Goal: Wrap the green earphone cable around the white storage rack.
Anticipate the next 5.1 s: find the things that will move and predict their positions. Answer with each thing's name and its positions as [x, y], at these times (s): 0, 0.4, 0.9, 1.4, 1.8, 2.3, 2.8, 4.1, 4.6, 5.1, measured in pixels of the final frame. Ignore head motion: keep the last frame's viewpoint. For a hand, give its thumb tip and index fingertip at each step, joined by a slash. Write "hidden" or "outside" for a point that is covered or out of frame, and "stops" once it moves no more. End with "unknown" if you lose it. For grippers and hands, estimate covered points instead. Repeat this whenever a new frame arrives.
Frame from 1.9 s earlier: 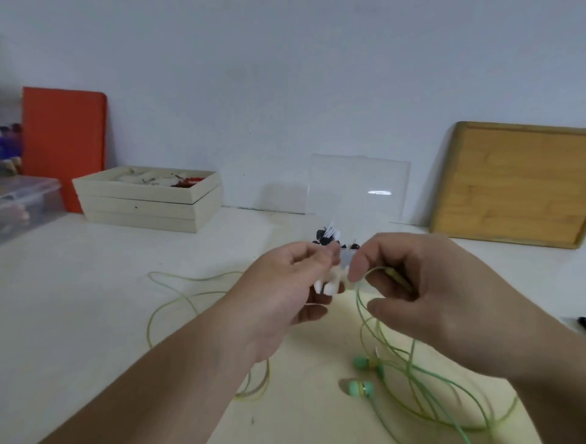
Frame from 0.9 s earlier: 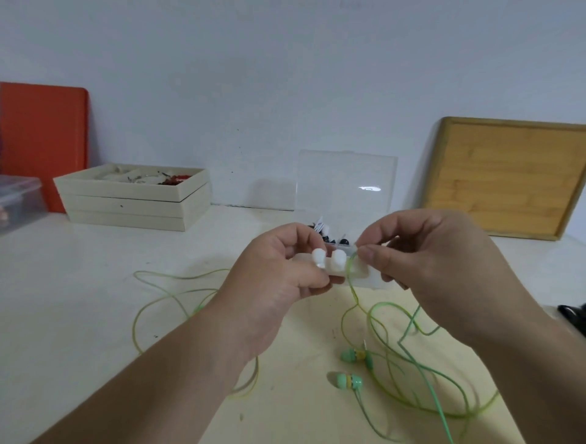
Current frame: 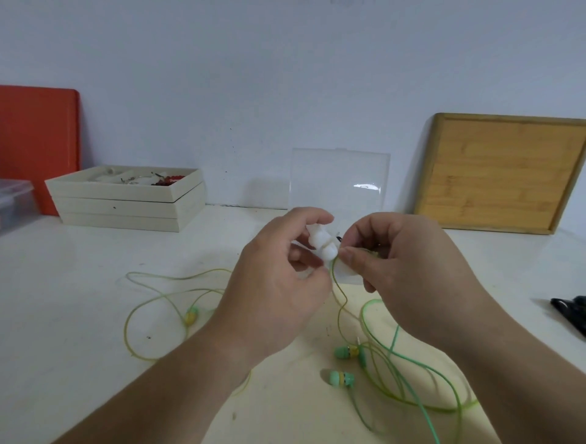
white plastic cable winder: [323, 243] [336, 267] [328, 262] [321, 276] [324, 278] [327, 269] [343, 276] [326, 251] [351, 260] [316, 253]
green earphones: [380, 348] [379, 346] [404, 318] [417, 315] [412, 328] [394, 318] [393, 317] [384, 307] [384, 307] [371, 309]
left hand: [329, 268]/[340, 227] [338, 272]/[351, 254] [321, 255]/[344, 244] [314, 270]/[332, 266] [308, 274]/[337, 268] [317, 265]/[339, 240] [337, 273]/[346, 260] [316, 265]/[334, 246] [341, 272]/[346, 245] [313, 259]/[321, 241]
right hand: [338, 247]/[343, 260] [340, 240]/[347, 251] [463, 178]/[465, 187] [562, 205]/[561, 203] [443, 198]/[441, 185] [357, 239]/[364, 270] [358, 229]/[374, 260] [353, 250]/[345, 275] [364, 220]/[367, 252] [335, 268]/[336, 297]

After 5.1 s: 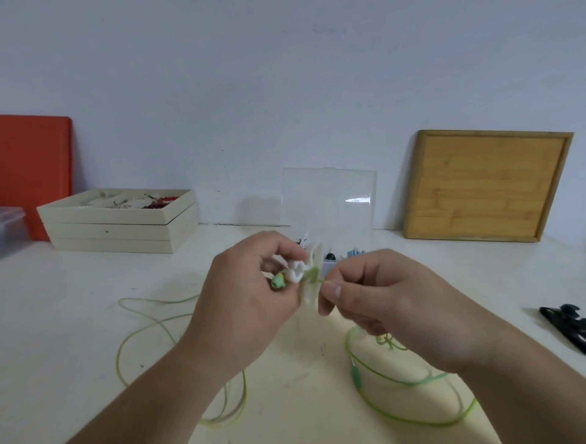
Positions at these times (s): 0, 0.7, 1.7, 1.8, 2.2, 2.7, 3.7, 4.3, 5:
white plastic cable winder: [307, 274] [297, 250] [325, 289] [326, 290] [293, 249] [304, 267] [315, 262] [304, 267] [326, 271]
green earphones: [362, 330] [345, 323] [344, 298] [343, 299] [309, 273] [315, 278] [323, 263] [318, 281] [335, 281]
left hand: [304, 279]/[311, 262] [297, 261]/[293, 237] [309, 296]/[327, 283] [320, 297]/[330, 279] [295, 260]/[287, 237] [288, 282]/[306, 267] [311, 272]/[311, 250] [297, 276]/[309, 262] [327, 288]/[325, 252]
right hand: [325, 290]/[326, 319] [324, 290]/[320, 325] [355, 242]/[357, 257] [356, 243]/[355, 259] [316, 286]/[304, 318] [320, 292]/[334, 320] [318, 284]/[321, 324] [334, 290]/[335, 319] [333, 270]/[327, 305]

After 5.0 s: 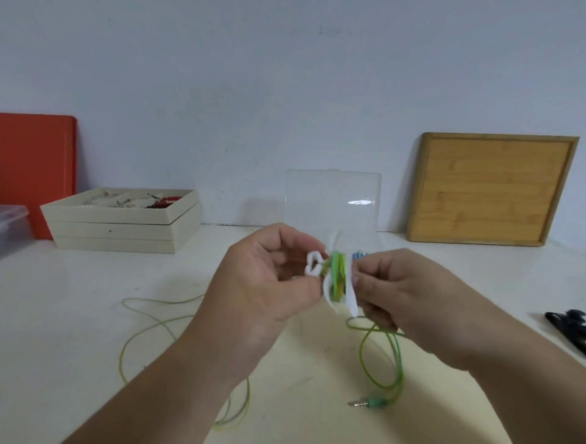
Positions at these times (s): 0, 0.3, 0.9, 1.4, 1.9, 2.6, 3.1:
white plastic cable winder: [333, 274] [265, 239] [276, 245] [301, 258] [294, 265] [312, 261] [301, 277]
green earphones: [342, 284] [314, 286] [300, 285] [311, 268] [309, 273] [317, 262] [313, 283]
left hand: [334, 291]/[333, 254] [269, 247]/[257, 231] [280, 256]/[271, 235] [306, 269]/[295, 245] [290, 272]/[297, 261] [326, 273]/[305, 248] [294, 287]/[308, 275]
right hand: [339, 273]/[333, 307] [345, 323]/[334, 333] [378, 293]/[378, 226] [336, 276]/[325, 302] [328, 273]/[326, 297] [333, 286]/[329, 317] [331, 276]/[339, 300]

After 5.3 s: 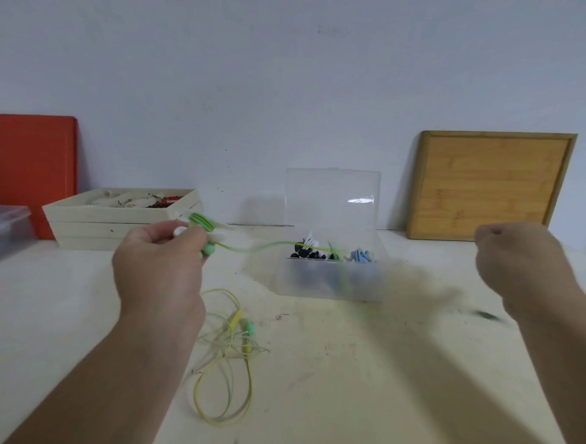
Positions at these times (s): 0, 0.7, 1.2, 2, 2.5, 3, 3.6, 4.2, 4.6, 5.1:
white plastic cable winder: [194, 227] [263, 217] [242, 217] [238, 218] [168, 206] [273, 236] [286, 253] [339, 295] [299, 251] [302, 271]
green earphones: [212, 236] [273, 229] [259, 234] [256, 229] [194, 215] [284, 244] [298, 255] [347, 299] [306, 252] [314, 275]
yellow-green earphones: [227, 348] [227, 348] [227, 348] [227, 348] [248, 340] [259, 351] stops
left hand: [204, 232]/[188, 218] [271, 227]/[251, 210] [248, 228]/[228, 211] [247, 228]/[226, 213] [178, 212]/[158, 201] [275, 252]/[264, 228] [283, 265]/[284, 249] [330, 299]/[341, 284] [301, 263]/[289, 244] [287, 283]/[301, 273]
right hand: [490, 239]/[471, 239] [312, 317]/[310, 303] [414, 247]/[392, 248] [357, 260]/[364, 279] [425, 231]/[419, 228] [408, 243]/[386, 208] [317, 280]/[320, 306] [353, 243]/[356, 257] [319, 282]/[315, 317] [330, 298]/[337, 314]

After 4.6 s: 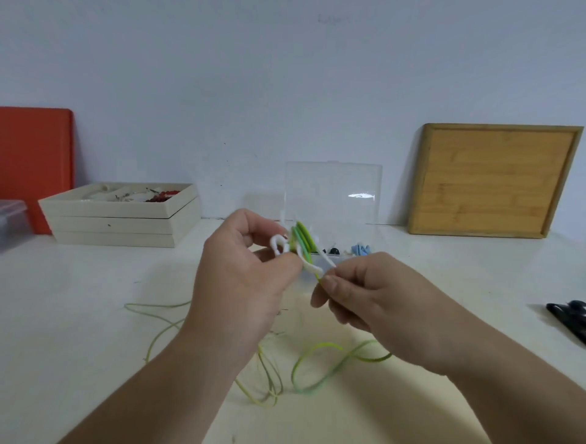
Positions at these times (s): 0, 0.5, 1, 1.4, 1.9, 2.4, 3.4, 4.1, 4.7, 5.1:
white plastic cable winder: [299, 244] [302, 265] [337, 287] [301, 250] [302, 265] [337, 284] [266, 231] [301, 259] [336, 280] [341, 285]
green earphones: [306, 245] [314, 269] [344, 289] [311, 254] [313, 270] [345, 284] [275, 234] [315, 260] [343, 280] [347, 287]
left hand: [301, 258]/[288, 237] [287, 277]/[300, 267] [325, 295]/[333, 277] [307, 266]/[295, 243] [281, 276]/[298, 266] [324, 297]/[333, 274] [268, 250]/[258, 221] [300, 271]/[303, 250] [334, 290]/[336, 269] [336, 300]/[341, 273]
right hand: [320, 277]/[315, 312] [331, 292]/[338, 309] [356, 244]/[360, 264] [329, 297]/[317, 310] [332, 291]/[337, 313] [354, 238]/[354, 267] [400, 263]/[390, 285] [320, 279]/[323, 308] [359, 228]/[362, 251] [362, 230]/[365, 257]

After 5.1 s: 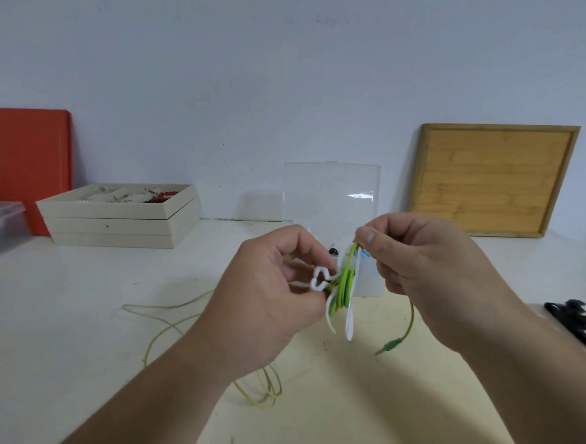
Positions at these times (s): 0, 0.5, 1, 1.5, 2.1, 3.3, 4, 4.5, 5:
white plastic cable winder: [339, 286] [299, 248] [308, 272] [329, 281] [341, 277] [315, 249] [319, 244] [322, 247] [329, 241]
green earphones: [345, 287] [308, 247] [318, 278] [335, 293] [334, 288] [302, 260] [305, 259] [314, 260] [319, 247]
left hand: [334, 300]/[338, 273] [297, 260]/[293, 241] [293, 278]/[315, 268] [303, 299]/[340, 287] [342, 308]/[346, 268] [323, 262]/[315, 242] [327, 264]/[316, 248] [346, 270]/[303, 260] [329, 259]/[321, 237]
right hand: [360, 231]/[363, 258] [320, 291]/[319, 329] [329, 273]/[339, 300] [347, 246]/[352, 272] [354, 247]/[368, 276] [327, 256]/[321, 262] [325, 271]/[324, 281] [334, 273]/[333, 278] [339, 250]/[339, 259]

